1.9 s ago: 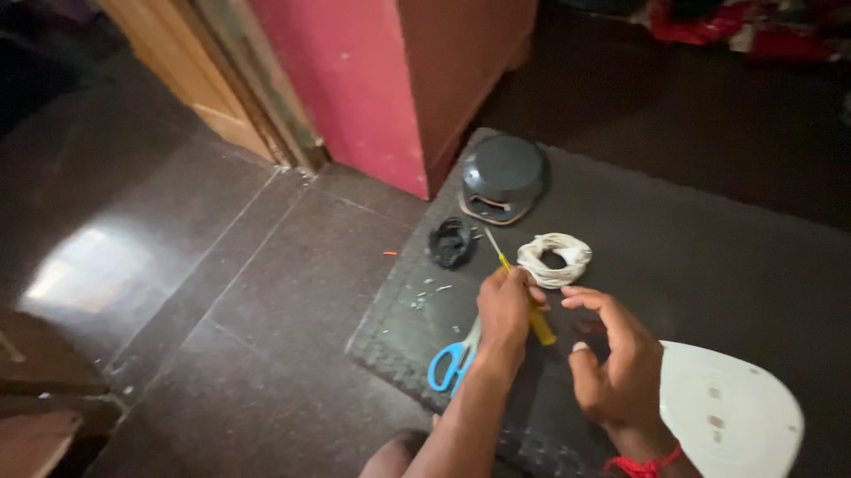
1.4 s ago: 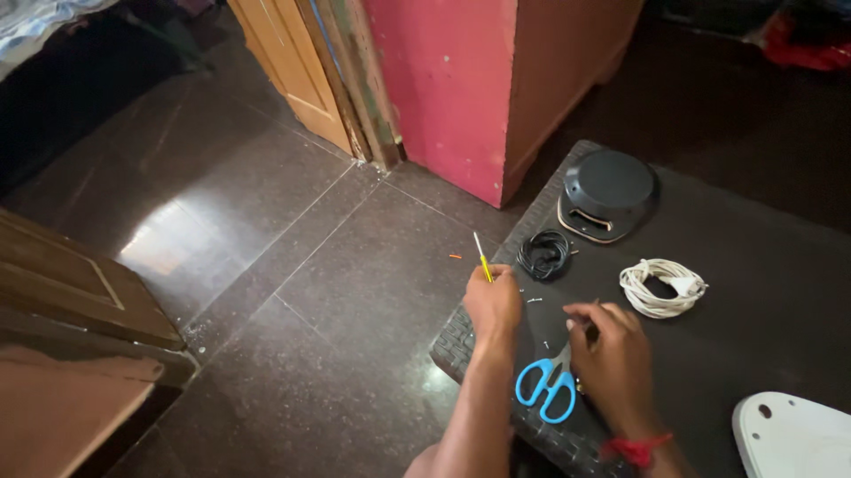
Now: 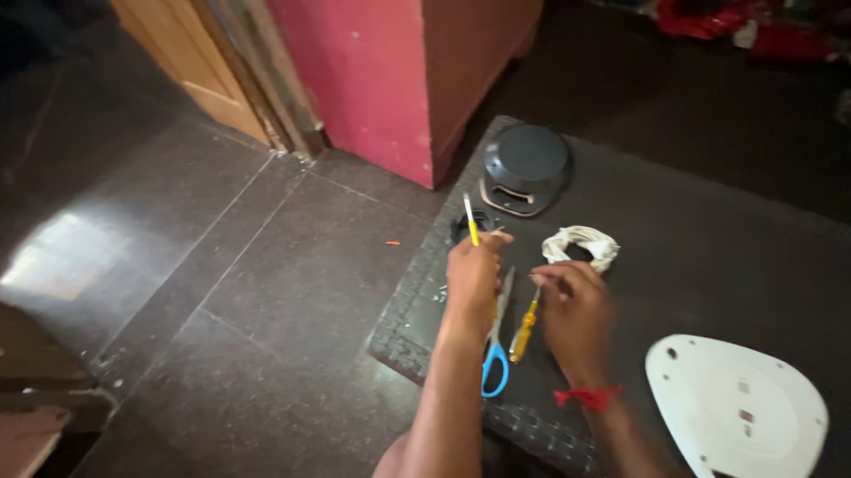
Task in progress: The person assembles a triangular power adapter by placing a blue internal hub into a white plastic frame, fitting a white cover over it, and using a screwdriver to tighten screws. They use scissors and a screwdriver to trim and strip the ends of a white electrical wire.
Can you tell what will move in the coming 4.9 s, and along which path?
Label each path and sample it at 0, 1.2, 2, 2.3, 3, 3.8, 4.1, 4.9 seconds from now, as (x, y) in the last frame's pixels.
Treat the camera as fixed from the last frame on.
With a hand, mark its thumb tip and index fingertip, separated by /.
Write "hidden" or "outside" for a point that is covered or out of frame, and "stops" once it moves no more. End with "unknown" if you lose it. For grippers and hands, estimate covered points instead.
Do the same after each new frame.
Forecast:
white triangular adapter housing: (738, 409) (756, 411) (773, 402) (750, 424) (752, 432) (751, 431) (742, 421) (755, 426)
long yellow screwdriver: (475, 239) (663, 335) (694, 313) (695, 328) (681, 342) (679, 340) (672, 341) outside
left hand: (499, 237)/(506, 240) (699, 344)/(696, 336) (711, 310)/(730, 325) (735, 349)/(705, 343) (737, 391)/(702, 367) (736, 391)/(703, 366) (711, 366)/(683, 352) (760, 388)/(686, 348)
right hand: (540, 276)/(540, 272) (836, 347)/(820, 344) outside/(848, 318) (810, 311)/(799, 306) (757, 345)/(751, 343) (753, 352)/(742, 347) (777, 335)/(761, 322) (836, 305)/(830, 296)

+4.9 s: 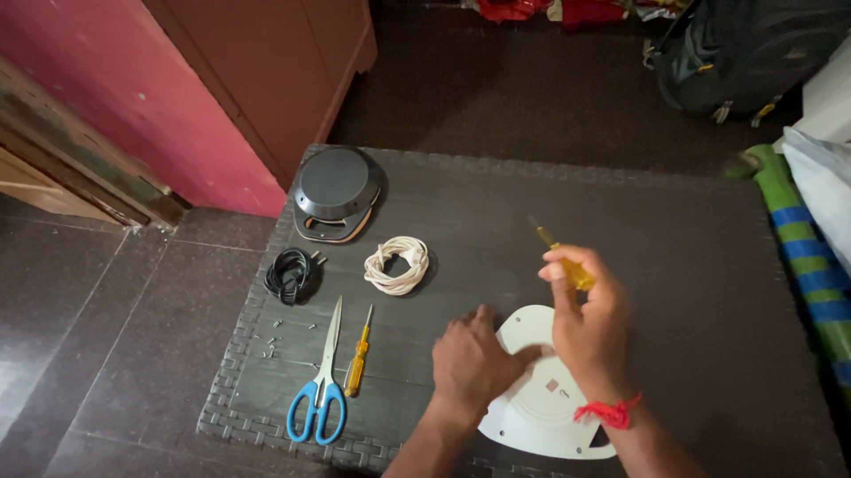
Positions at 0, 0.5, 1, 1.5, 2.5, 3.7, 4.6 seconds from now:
white triangular adapter housing: (545, 385) (542, 372) (540, 364) (541, 360) (537, 366) (536, 377) (544, 375)
long yellow screwdriver: (564, 258) (584, 263) (597, 275) (569, 280) (542, 291) (499, 289) (517, 292)
left hand: (546, 347)/(491, 325) (538, 344)/(501, 321) (531, 332)/(495, 320) (540, 338)/(524, 306) (539, 337)/(524, 306) (526, 338)/(518, 308) (529, 339)/(510, 305)
right hand: (551, 263)/(549, 255) (593, 256)/(580, 253) (607, 256)/(580, 247) (559, 269)/(568, 232) (529, 288)/(527, 267) (503, 288)/(491, 256) (494, 298)/(518, 278)

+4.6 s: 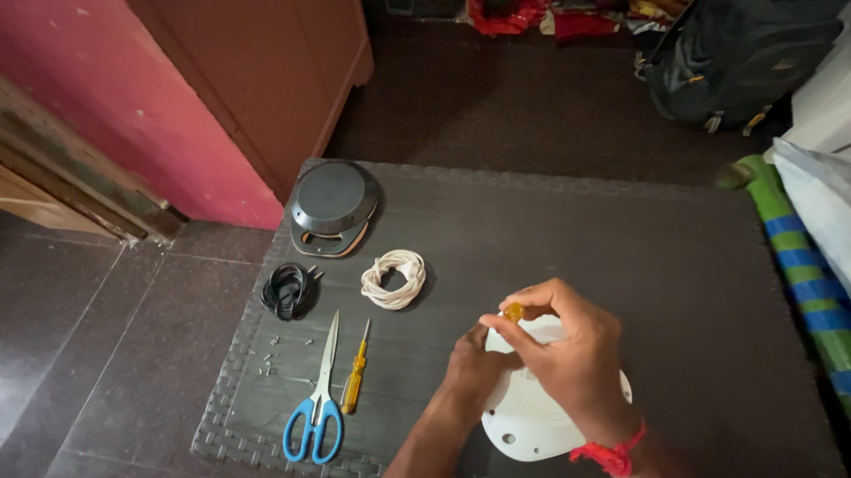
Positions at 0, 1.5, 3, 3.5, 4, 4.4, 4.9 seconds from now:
white triangular adapter housing: (543, 396) (543, 391) (547, 331) (546, 336) (546, 321) (545, 332) (549, 335)
long yellow screwdriver: (513, 313) (514, 321) (523, 327) (504, 329) (503, 335) (523, 326) (510, 332)
left hand: (526, 358)/(506, 324) (520, 360)/(496, 333) (525, 357)/(507, 317) (526, 356)/(513, 321) (515, 341)/(509, 317) (520, 346)/(511, 319) (529, 351)/(516, 319)
right hand: (490, 319)/(514, 300) (490, 329)/(511, 306) (518, 333)/(517, 315) (503, 338)/(485, 299) (503, 339)/(491, 325) (507, 325)/(537, 315) (523, 331)/(489, 308)

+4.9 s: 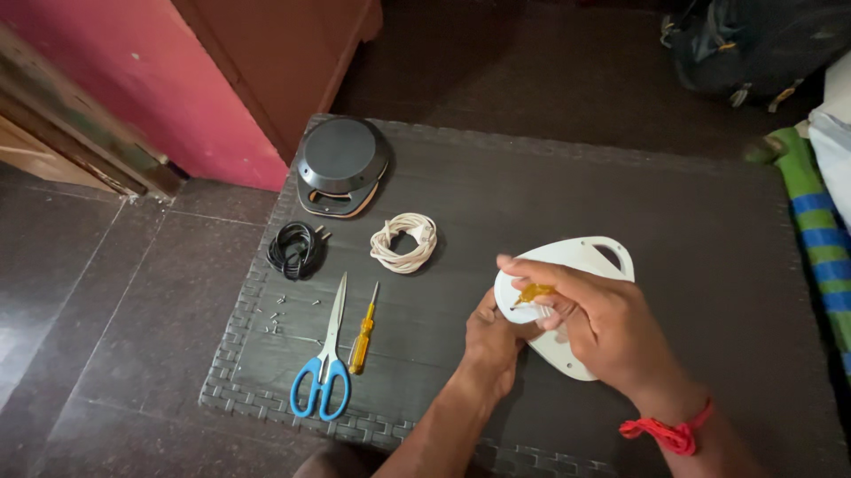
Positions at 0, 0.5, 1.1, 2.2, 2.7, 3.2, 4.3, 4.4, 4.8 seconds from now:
white triangular adapter housing: (565, 300) (565, 295) (566, 305) (564, 299) (565, 294) (573, 301) (615, 305) stops
long yellow screwdriver: (533, 292) (529, 295) (535, 295) (542, 289) (542, 292) (606, 264) (402, 265) (373, 269) (217, 281)
left hand: (544, 315)/(531, 283) (531, 309)/(529, 283) (546, 318)/(528, 287) (545, 317)/(521, 285) (545, 316)/(520, 285) (561, 308)/(519, 282) (416, 262)/(432, 265) (378, 260)/(407, 267) (232, 279)/(255, 280)
right hand: (546, 292)/(513, 266) (515, 308)/(531, 293) (532, 295)/(510, 255) (528, 296)/(528, 278) (516, 289)/(554, 290) (619, 239)/(638, 265) (428, 306)/(435, 283) (409, 309)/(409, 286) (316, 350)/(315, 338)

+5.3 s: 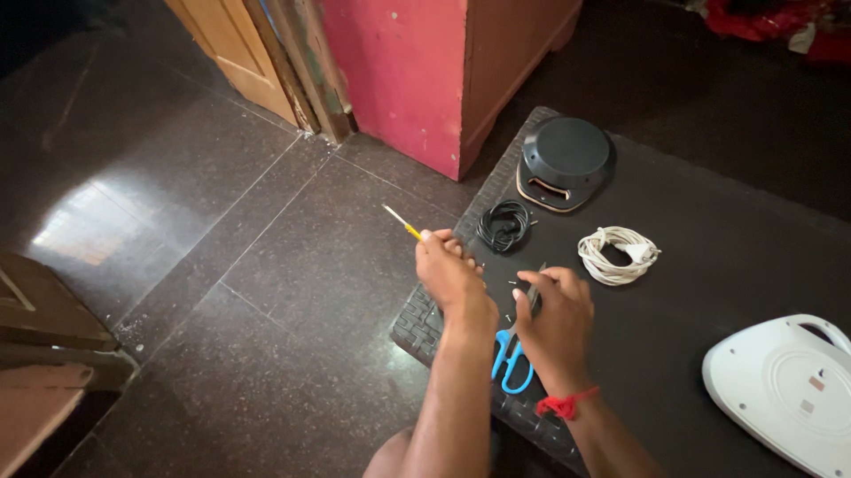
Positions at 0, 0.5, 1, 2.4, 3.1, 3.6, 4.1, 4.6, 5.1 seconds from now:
white triangular adapter housing: (791, 396) (791, 396) (791, 396) (785, 401) (774, 435) (808, 438) (836, 436) outside outside
long yellow screwdriver: (418, 235) (458, 240) (639, 288) (755, 353) (718, 351) (727, 355) (724, 354) (787, 365) outside
small metal screw: (512, 281) (519, 283) (714, 302) outside outside outside outside stops
left hand: (425, 235)/(449, 235) (464, 228)/(482, 237) (658, 296)/(642, 302) (781, 422)/(760, 370) (743, 389)/(733, 363) (755, 392)/(738, 361) (752, 383)/(740, 365) (748, 303)/(786, 319) (836, 410)/(786, 351)
right hand: (516, 295)/(521, 275) (526, 283)/(527, 280) (709, 302)/(716, 296) outside outside outside outside (782, 406)/(799, 360) outside

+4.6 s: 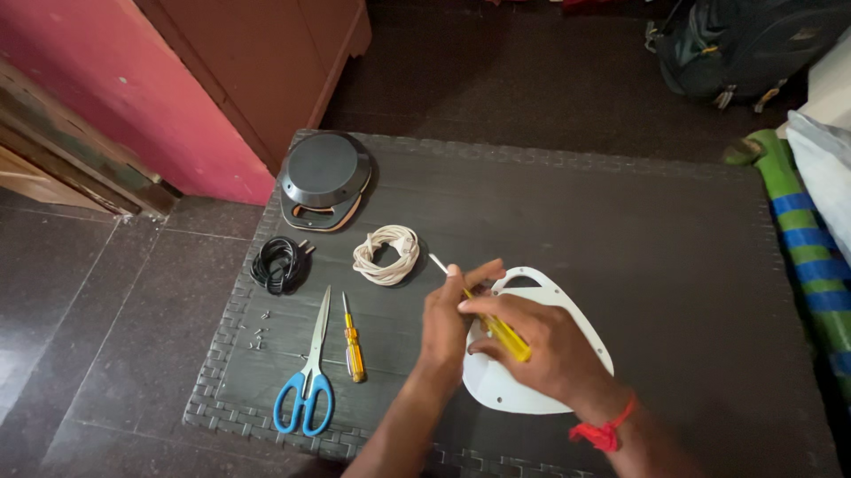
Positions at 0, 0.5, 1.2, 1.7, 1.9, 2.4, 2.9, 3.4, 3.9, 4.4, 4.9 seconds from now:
white triangular adapter housing: (535, 348) (549, 346) (542, 355) (535, 361) (531, 365) (529, 371) (558, 354) (550, 308) (555, 304) (561, 306) (547, 278)
long yellow screwdriver: (484, 311) (599, 259) (562, 281) (546, 293) (538, 295) (506, 297) (511, 308) (516, 343) (513, 342) (535, 323) (527, 313)
small metal screw: (502, 298) (502, 298) (502, 298) (502, 298) (475, 309) (452, 317) (452, 343) (462, 382) (472, 422) (516, 367) hidden
left hand: (451, 265)/(497, 264) (541, 332)/(507, 292) (536, 344)/(520, 302) (531, 341)/(509, 309) (528, 346)/(508, 314) (526, 345)/(514, 310) (531, 340)/(519, 310) (455, 318)/(498, 304) (472, 331)/(499, 306) (472, 327)/(503, 309) (475, 306)/(493, 303)
right hand: (476, 352)/(468, 308) (600, 250)/(586, 248) (558, 270)/(558, 276) (529, 284)/(534, 283) (509, 295)/(521, 257) (519, 283)/(495, 259) (516, 293)/(501, 268) (500, 351)/(523, 332) (535, 342)/(501, 303) (540, 320)/(528, 280) (499, 313)/(529, 301)

